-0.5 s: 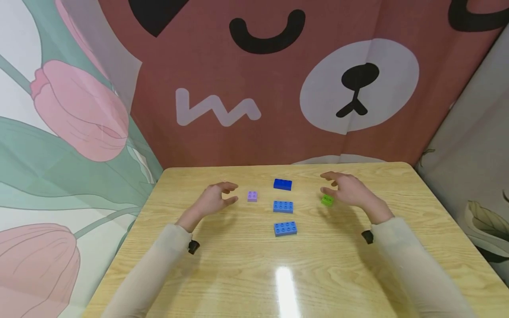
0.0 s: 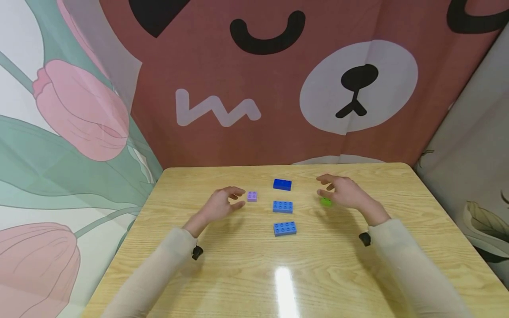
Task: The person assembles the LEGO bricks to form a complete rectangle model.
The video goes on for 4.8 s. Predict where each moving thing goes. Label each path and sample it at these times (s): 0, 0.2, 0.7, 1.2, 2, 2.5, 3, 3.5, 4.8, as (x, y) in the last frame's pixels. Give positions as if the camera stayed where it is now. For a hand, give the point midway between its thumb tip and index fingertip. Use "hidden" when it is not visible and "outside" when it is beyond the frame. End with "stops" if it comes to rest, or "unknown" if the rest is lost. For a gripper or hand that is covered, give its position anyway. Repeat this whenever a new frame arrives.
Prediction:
light blue 2x4 LEGO brick: (285, 229) (285, 229) (285, 229) (285, 229) (285, 229) (285, 229) (285, 229) (285, 228) (274, 220)
light blue 2x4 LEGO brick: (282, 207) (282, 207) (282, 207) (282, 207) (282, 207) (282, 207) (283, 207) (283, 207) (293, 209)
left hand: (247, 198) (249, 199) (255, 204) (262, 211) (273, 220) (278, 224) (281, 227) (283, 229) (272, 220)
right hand: (320, 185) (318, 187) (312, 191) (307, 194) (297, 202) (293, 204) (290, 206) (290, 207) (301, 208)

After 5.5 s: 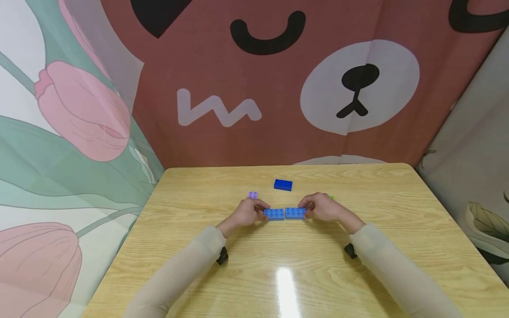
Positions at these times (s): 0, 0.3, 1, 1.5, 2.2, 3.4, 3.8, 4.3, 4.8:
right hand: (304, 213) (303, 213) (302, 208) (296, 194) (292, 183) (288, 183) (289, 185) (290, 186) (293, 187)

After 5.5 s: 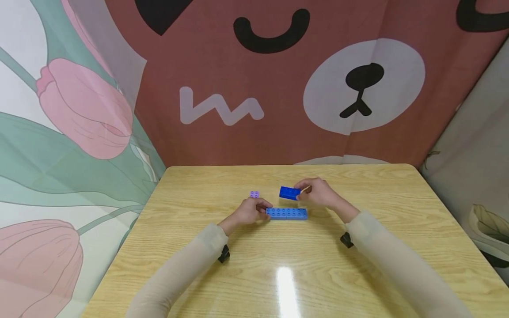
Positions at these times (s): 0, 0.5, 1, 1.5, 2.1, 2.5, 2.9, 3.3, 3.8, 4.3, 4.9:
dark blue 2x4 LEGO brick: (289, 193) (289, 200) (288, 208) stops
left hand: (273, 214) (273, 213) (273, 214) (273, 214) (274, 212) (279, 207) (283, 209) stops
right hand: (297, 194) (297, 201) (296, 207) stops

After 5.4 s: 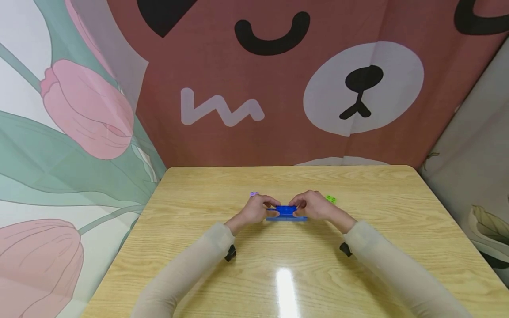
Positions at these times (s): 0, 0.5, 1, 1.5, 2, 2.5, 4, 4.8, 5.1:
lime green 2x2 LEGO brick: (331, 200) (331, 200) (331, 200) (331, 200) (331, 200) (331, 200) (327, 198) (316, 198) (311, 201)
right hand: (293, 211) (295, 209) (299, 204) (308, 199) (320, 194) (330, 192) (328, 197) (318, 198) (313, 201)

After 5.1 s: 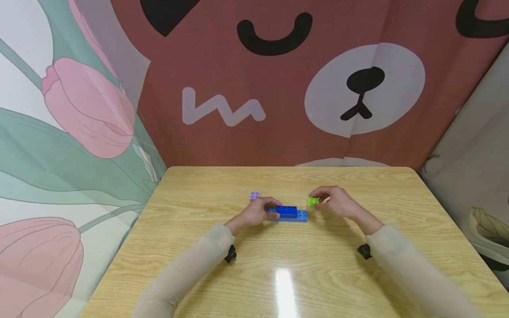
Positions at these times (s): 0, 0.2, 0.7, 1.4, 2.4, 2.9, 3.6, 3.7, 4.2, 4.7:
lime green 2x2 LEGO brick: (313, 201) (309, 204) (303, 210) stops
right hand: (313, 202) (309, 205) (302, 209) (302, 211) stops

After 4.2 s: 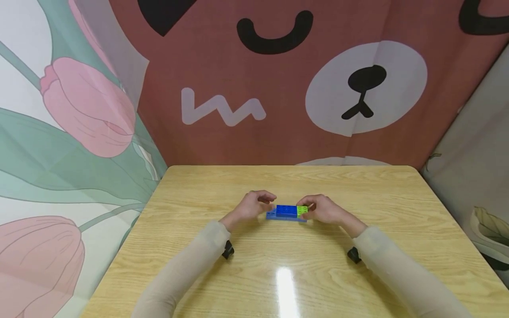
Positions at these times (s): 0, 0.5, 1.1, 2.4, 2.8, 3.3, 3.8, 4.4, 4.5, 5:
lilac 2x2 LEGO brick: (255, 194) (255, 194) (255, 196) (257, 199) (263, 202) (268, 207) (271, 210) stops
left hand: (277, 202) (263, 192) (259, 195) (260, 199) (268, 202) (274, 208) (276, 210) stops

